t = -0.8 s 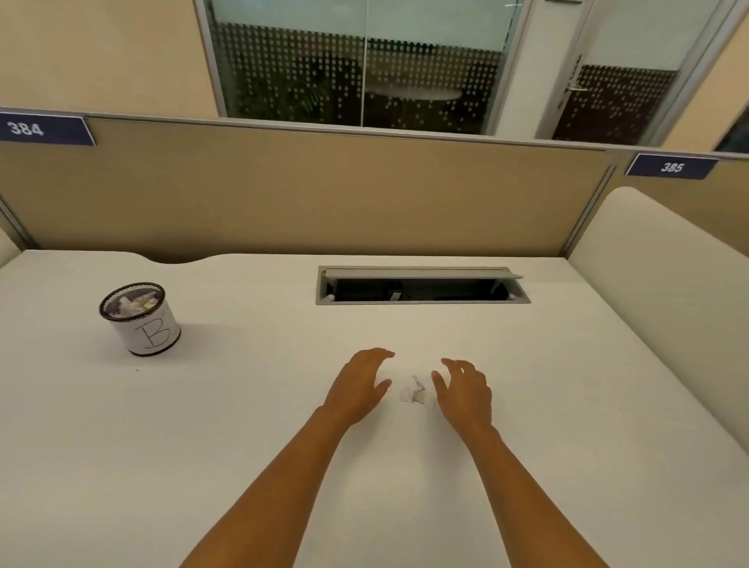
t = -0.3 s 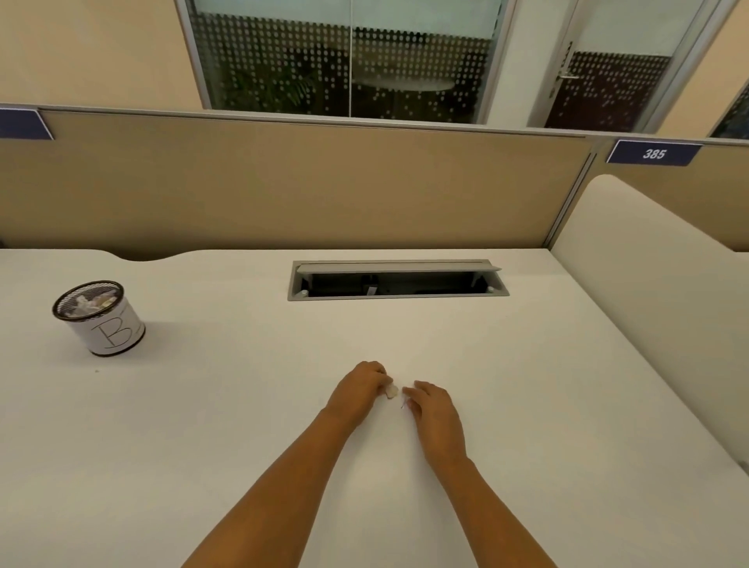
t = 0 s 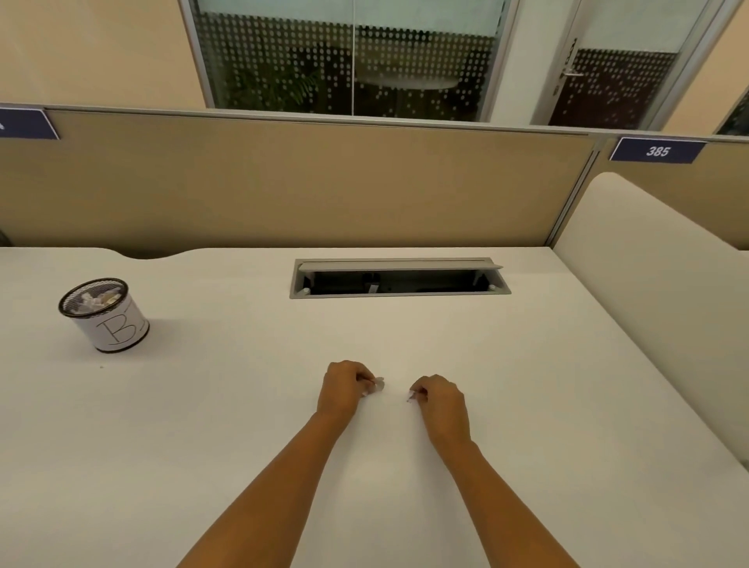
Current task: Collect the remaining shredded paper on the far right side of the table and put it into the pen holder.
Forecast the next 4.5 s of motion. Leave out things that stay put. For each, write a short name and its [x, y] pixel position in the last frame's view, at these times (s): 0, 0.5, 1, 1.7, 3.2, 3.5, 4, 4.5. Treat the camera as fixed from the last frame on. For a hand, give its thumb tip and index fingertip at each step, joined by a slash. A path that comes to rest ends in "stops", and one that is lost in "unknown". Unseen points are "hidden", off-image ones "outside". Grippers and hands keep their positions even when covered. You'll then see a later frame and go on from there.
shredded paper scraps: [379, 384] [375, 374] [358, 371] [302, 360] hidden hidden [186, 320] [97, 286]
left hand: [363, 386]/[371, 387] [368, 373]/[368, 369] [342, 364]/[344, 360] [302, 366]/[298, 361] [266, 368]/[274, 369] [237, 351]/[245, 357] [135, 325]/[123, 308] [100, 311]/[61, 270]
right hand: [424, 394]/[413, 393] [382, 372]/[374, 361] [379, 371]/[377, 365] [378, 397]/[366, 388] [280, 365]/[275, 360] [257, 360]/[250, 351] [192, 319]/[203, 313] [106, 288]/[115, 280]

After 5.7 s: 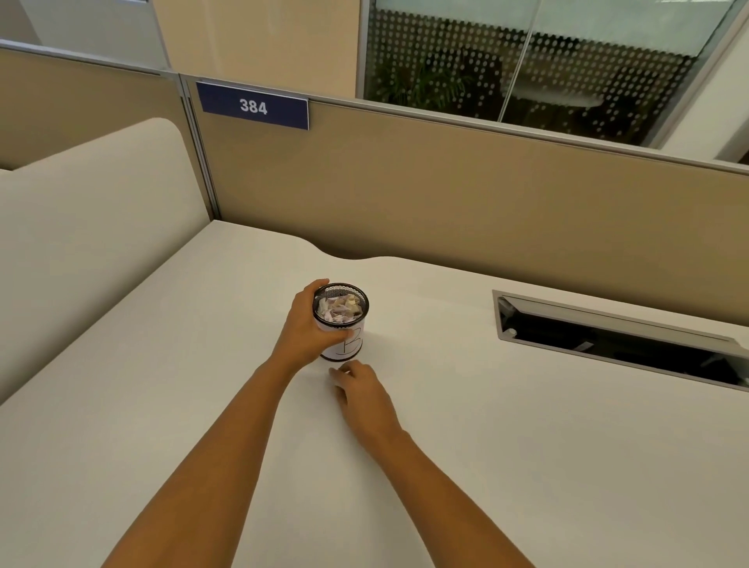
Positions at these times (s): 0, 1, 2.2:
right hand: [337, 378]/[333, 362] [334, 350]/[336, 351] [373, 310]/[365, 297]

